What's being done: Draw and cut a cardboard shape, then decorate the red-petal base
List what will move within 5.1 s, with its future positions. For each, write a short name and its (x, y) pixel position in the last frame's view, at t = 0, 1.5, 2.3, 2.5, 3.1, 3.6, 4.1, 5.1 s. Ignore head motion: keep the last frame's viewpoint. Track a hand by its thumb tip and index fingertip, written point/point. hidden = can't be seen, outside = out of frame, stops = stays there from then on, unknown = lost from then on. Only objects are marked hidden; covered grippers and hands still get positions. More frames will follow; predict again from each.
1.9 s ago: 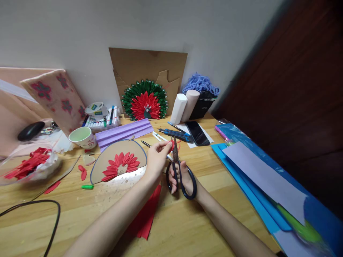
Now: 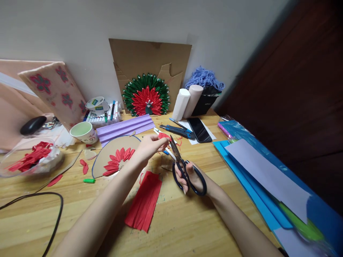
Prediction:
black-handled scissors: (181, 165) (190, 159) (162, 158) stops
red crepe paper petal: (167, 138) (162, 131) (121, 123) (120, 122) (114, 119) (114, 111) stops
left hand: (172, 138)/(169, 146) (169, 130)/(166, 123) (121, 130)/(121, 122) (123, 131)/(120, 120) (118, 130)/(114, 115) (112, 123)/(113, 111) (105, 116)/(108, 112) (109, 123)/(104, 112)
right hand: (190, 164)/(179, 177) (184, 141)/(183, 134) (129, 121)/(121, 120) (122, 131)/(118, 122) (122, 124)/(117, 115) (121, 120)/(118, 113) (119, 117)/(120, 115) (120, 119)/(122, 113)

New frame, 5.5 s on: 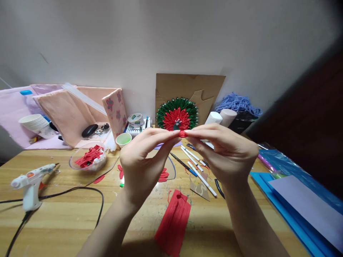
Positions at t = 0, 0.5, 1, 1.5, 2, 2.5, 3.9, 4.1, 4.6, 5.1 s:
red crepe paper petal: (182, 133) (182, 135) (185, 140) (193, 142) (188, 139) (191, 139) (186, 139) (186, 138) (185, 134) (187, 139)
left hand: (175, 142)/(184, 132) (175, 144)/(183, 136) (181, 148)/(186, 142) (182, 143)/(173, 129) (176, 142)/(169, 136) (189, 146)/(178, 132) (184, 141)/(176, 138) (182, 140)/(175, 137) (177, 139)/(170, 136) (182, 142)/(177, 140)
right hand: (191, 140)/(185, 133) (188, 141)/(184, 138) (189, 143)/(192, 140) (190, 143)/(204, 139) (195, 137)/(198, 127) (197, 134)/(203, 132) (196, 138)/(190, 138) (196, 137)/(190, 138) (206, 131)/(200, 131) (197, 138)/(194, 138)

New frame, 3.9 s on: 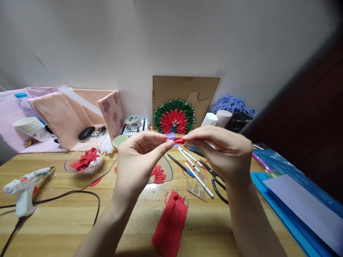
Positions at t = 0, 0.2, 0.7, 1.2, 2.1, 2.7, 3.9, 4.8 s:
left hand: (177, 143)/(169, 140) (176, 142)/(169, 139) (170, 141)/(164, 138) (176, 144)/(171, 142) (175, 143)/(173, 136) (175, 142)/(178, 143) (175, 143)/(175, 142) (176, 144)/(176, 147)
right hand: (189, 140)/(183, 139) (189, 139)/(183, 140) (199, 132)/(193, 132) (190, 139)/(187, 140) (185, 142)/(186, 138) (186, 142)/(186, 132) (180, 140)/(180, 139) (177, 144)/(177, 145)

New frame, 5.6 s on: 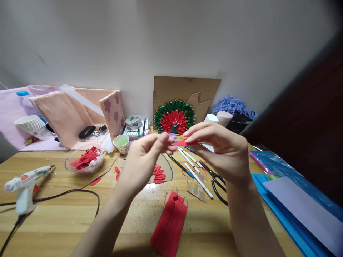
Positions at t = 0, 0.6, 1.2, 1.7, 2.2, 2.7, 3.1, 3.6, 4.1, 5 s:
red crepe paper petal: (182, 143) (182, 143) (179, 143) (175, 141) (159, 179) stops
left hand: (172, 136)/(178, 142) (178, 143)/(178, 150) (177, 144)/(177, 149) (172, 141)/(173, 148) (117, 121)/(127, 128) (105, 117)/(118, 125) (105, 118)/(118, 126) (104, 118)/(117, 125) (105, 119)/(118, 124) (107, 121)/(119, 126)
right hand: (189, 144)/(187, 143) (190, 145)/(186, 139) (185, 144)/(184, 142) (183, 142)/(180, 141) (161, 175)/(161, 178) (158, 173)/(158, 175) (159, 170)/(158, 172) (155, 172)/(154, 174) (163, 167)/(162, 167) (157, 174)/(157, 177)

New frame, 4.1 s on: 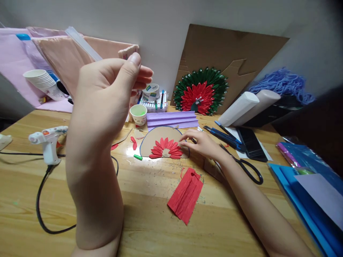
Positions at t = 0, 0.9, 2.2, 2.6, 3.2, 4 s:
small cardboard cutout: (139, 134) (139, 134) hidden (137, 134) (159, 134) (167, 152)
left hand: (141, 56)/(156, 72) (144, 62)/(158, 75) (150, 113)/(157, 99) (141, 136)/(138, 132) (156, 128)/(156, 127) (168, 145)/(168, 144)
right hand: (183, 142)/(181, 142) (175, 149)/(174, 151) (215, 155)/(216, 156) (189, 150)/(191, 154) (187, 142)/(185, 146) (188, 144)/(186, 148)

